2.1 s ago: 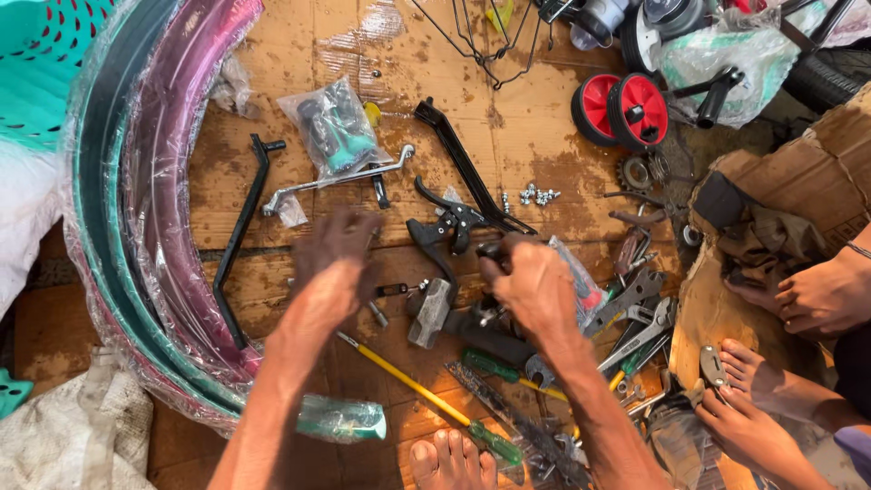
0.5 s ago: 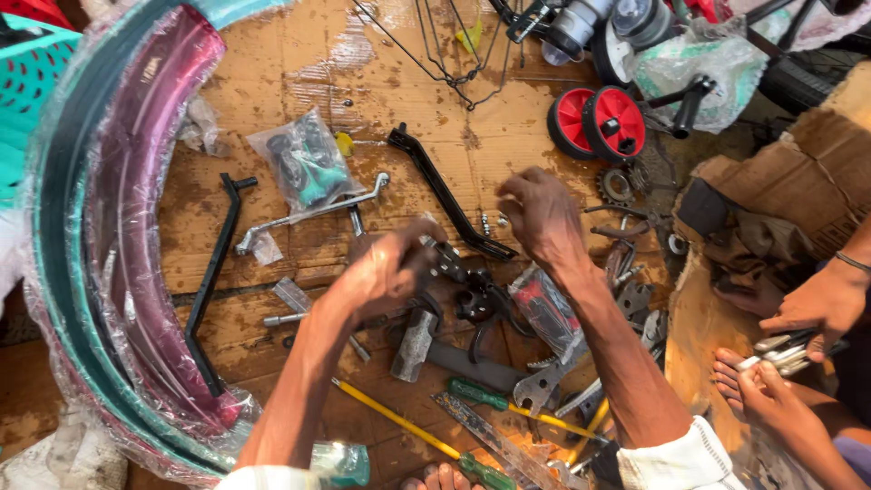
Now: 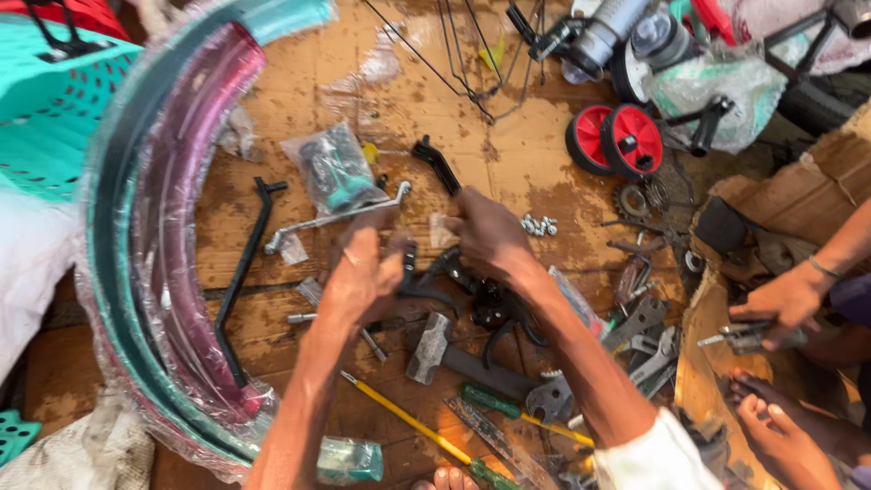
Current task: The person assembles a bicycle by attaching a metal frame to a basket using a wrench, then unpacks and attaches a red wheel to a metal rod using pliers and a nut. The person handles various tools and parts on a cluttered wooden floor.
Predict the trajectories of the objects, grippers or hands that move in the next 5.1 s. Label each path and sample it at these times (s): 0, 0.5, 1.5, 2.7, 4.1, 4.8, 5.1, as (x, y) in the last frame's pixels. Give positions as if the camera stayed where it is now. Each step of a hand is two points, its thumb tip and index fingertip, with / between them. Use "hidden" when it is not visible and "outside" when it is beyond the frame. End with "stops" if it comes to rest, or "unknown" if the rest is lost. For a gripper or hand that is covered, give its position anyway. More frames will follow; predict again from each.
long yellow screwdriver with green handle: (425, 430) (425, 430) (376, 389) (504, 206) (459, 396) stops
small clear plastic packet: (442, 229) (443, 246) (327, 233) (389, 255) (331, 219) (342, 248) (340, 249)
left hand: (404, 231)/(397, 215) (423, 235)/(427, 242) (327, 231)/(321, 227) (369, 251)/(371, 242) (332, 227)/(333, 225) (342, 258)/(343, 257) (341, 261)/(342, 260)
right hand: (451, 220)/(457, 220) (450, 248)/(448, 233) (384, 381)/(394, 376) (515, 219)/(504, 202) (463, 232)/(453, 229) (461, 206)/(457, 210) (456, 200)/(455, 205)

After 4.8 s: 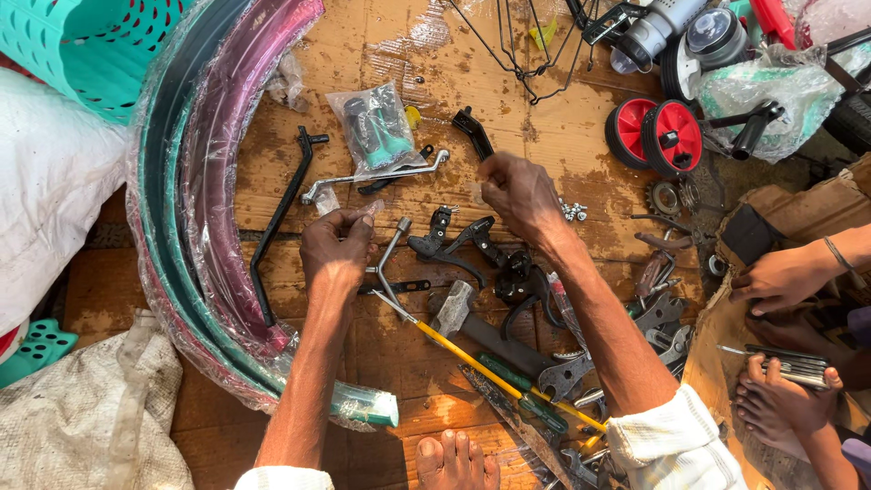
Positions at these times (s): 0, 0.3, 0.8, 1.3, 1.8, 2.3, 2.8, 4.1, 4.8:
red training wheel with black tire: (672, 137) (672, 137) (672, 137) (672, 137) (672, 137) (672, 137) (672, 137) (500, 183) (539, 145)
bent black metal bracket with axle: (276, 218) (276, 218) (276, 218) (276, 218) (276, 218) (309, 151) (238, 199) (313, 231) (346, 236)
small clear plastic packet: (370, 211) (369, 211) (371, 213) (372, 215) (424, 173) (389, 254) stops
left hand: (369, 220)/(369, 221) (368, 224)/(368, 223) (367, 227)/(368, 225) (367, 227)/(367, 225) (429, 182)/(391, 150) (308, 173)/(294, 161) (184, 156)/(186, 128) (341, 173)/(342, 160) (374, 197)/(379, 186)
right hand: (490, 184)/(485, 188) (486, 178)/(483, 183) (472, 189)/(473, 189) (479, 191)/(476, 186) (459, 178)/(460, 158) (505, 174)/(513, 159) (464, 237)/(463, 229) (549, 192)/(535, 200) (566, 156)/(554, 145)

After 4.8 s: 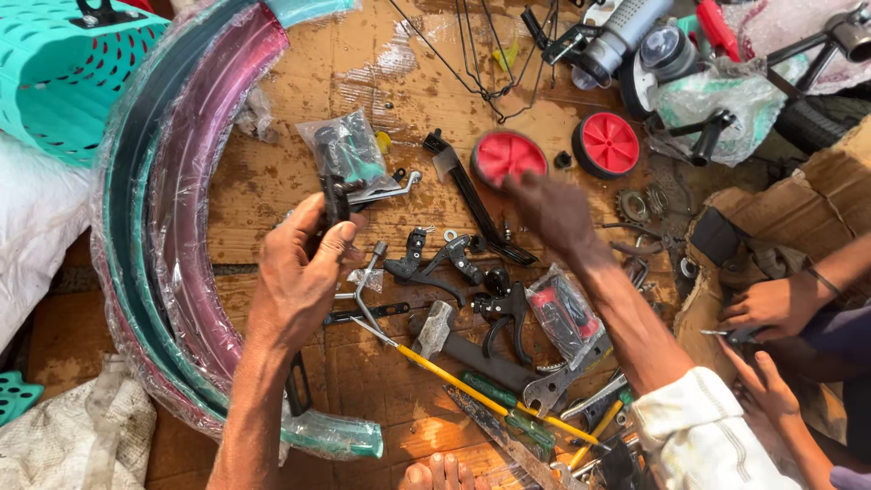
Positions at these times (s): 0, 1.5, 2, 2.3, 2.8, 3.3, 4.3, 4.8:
red training wheel with black tire: (509, 162) (432, 219) (426, 233) (515, 233) (460, 199) (425, 221) (305, 170) (341, 177)
bent black metal bracket with axle: (320, 265) (366, 380) (364, 280) (363, 214) (408, 231) (372, 264) (306, 326) (312, 344)
left hand: (348, 223)/(353, 212) (419, 261)/(433, 243) (402, 272)/(415, 258) (376, 236)/(388, 218) (413, 239)/(412, 208) (415, 258)/(429, 224) (336, 233)/(309, 199) (383, 253)/(351, 192)
right hand: (537, 170)/(524, 160) (440, 282)/(444, 250) (426, 323)/(467, 154) (497, 294)/(529, 146) (479, 226)/(489, 204) (418, 296)/(448, 213) (471, 237)/(464, 224) (454, 226)/(447, 221)

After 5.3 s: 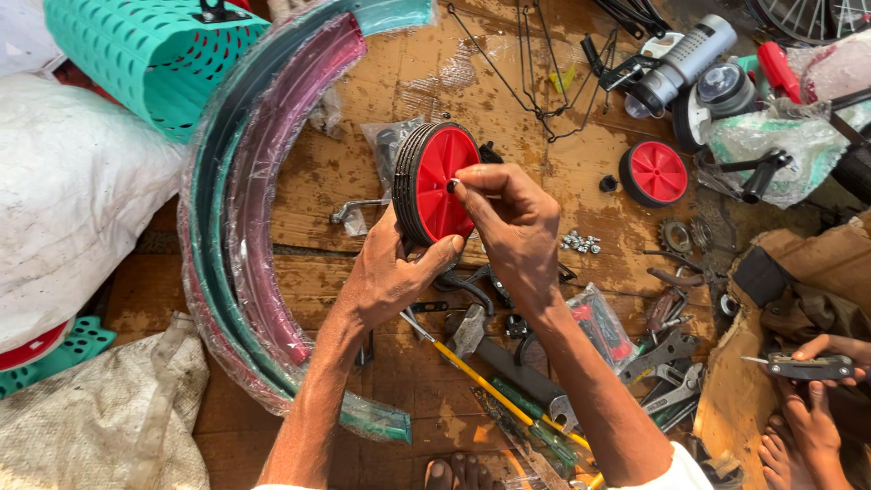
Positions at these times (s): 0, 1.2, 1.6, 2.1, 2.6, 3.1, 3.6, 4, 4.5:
red training wheel with black tire: (438, 185) (444, 184) (454, 190) (460, 194) (458, 191) (412, 178) (331, 110) (341, 120) (302, 114)
bent black metal bracket with axle: (365, 343) (340, 297) (345, 297) (347, 298) (347, 296) (353, 257) (362, 205) (361, 211) (350, 204)
small metal nut: hidden hidden (495, 179) (475, 194) (468, 199) (428, 184) (346, 120) (358, 130) (320, 119)
left hand: (456, 243)/(442, 198) (456, 227)/(442, 188) (464, 233)/(451, 186) (467, 237)/(458, 188) (463, 231)/(454, 196) (418, 174)/(405, 180) (335, 105)/(296, 73) (348, 122)/(302, 89) (296, 138)/(284, 130)
right hand: (461, 191)/(461, 180) (490, 228)/(483, 225) (506, 184)/(501, 164) (485, 188)/(490, 173) (479, 199)/(473, 184) (459, 244)/(449, 187) (665, 266)/(684, 259) (676, 286)/(682, 282) (706, 403)/(699, 385)

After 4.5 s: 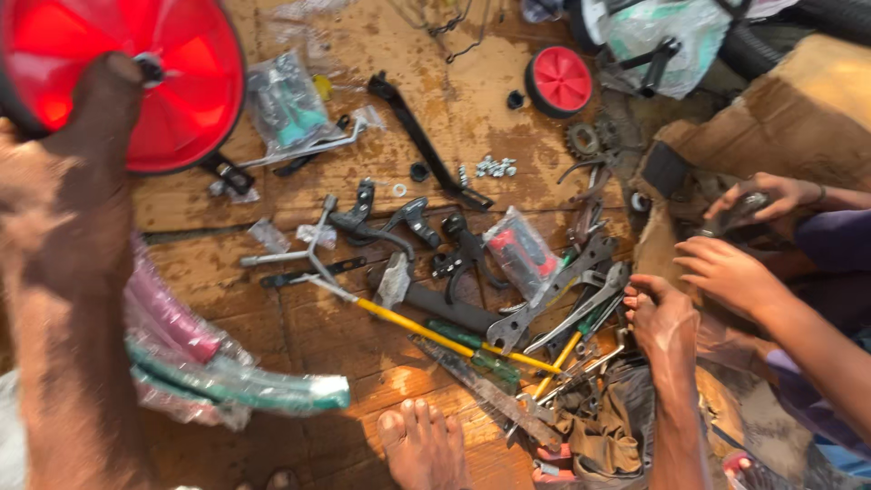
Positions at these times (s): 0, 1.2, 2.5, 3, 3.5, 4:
red training wheel with black tire: (120, 65) outside (184, 33) (200, 45) (217, 52) (215, 77)
silver groove-joint pliers: (582, 308) (612, 228) (323, 180) (308, 186) (307, 188) (291, 253)
small metal nut: (148, 69) (173, 12) (204, 50) (219, 65) (233, 72) (218, 99)
left hand: (119, 99)/(104, 91) (156, 28)/outside (186, 46)/(157, 9) (196, 59)/(181, 38) (218, 65)/(190, 29) (230, 103)/(198, 70)
right hand: (632, 295)/(625, 280) (625, 290)/(621, 265) (324, 196)/(307, 169) (312, 182)/(298, 179) (305, 182)/(294, 195) (291, 178)/(263, 205)

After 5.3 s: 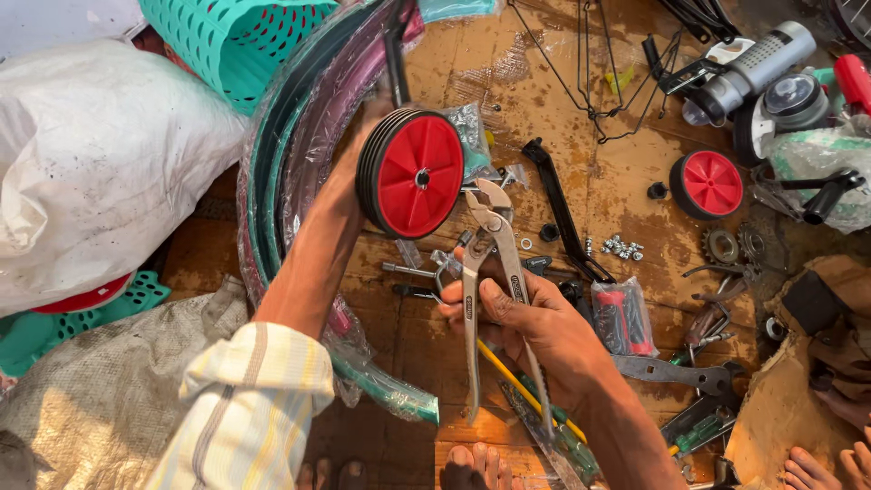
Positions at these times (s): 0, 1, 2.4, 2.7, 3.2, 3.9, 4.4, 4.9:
red training wheel with black tire: (412, 173) (444, 172) (459, 173) (460, 173) (462, 190) (447, 159) (464, 183) (467, 191)
bent black metal bracket with axle: (396, 61) (470, 63) (466, 64) (474, 67) (492, 84) (458, 51) (491, 78) (493, 88)
silver groove-joint pliers: (497, 279) (493, 267) (498, 297) (527, 258) (524, 261) (538, 282) (515, 271) (513, 275)
small metal nut: (422, 178) (453, 182) (467, 183) (468, 183) (470, 200) (456, 167) (471, 195) (474, 203)
left hand: (416, 102)/(416, 123) (466, 107)/(444, 123) (480, 103)/(461, 126) (490, 103)/(469, 126) (499, 135)/(467, 145) (469, 98)/(453, 127) (494, 130)/(462, 140) (498, 144)/(473, 150)
right hand: (485, 281)/(457, 261) (508, 266)/(456, 254) (493, 277)/(455, 274) (508, 260)/(491, 246) (525, 284)/(495, 246) (511, 279)/(490, 251) (511, 264)/(477, 258) (504, 273)/(475, 267)

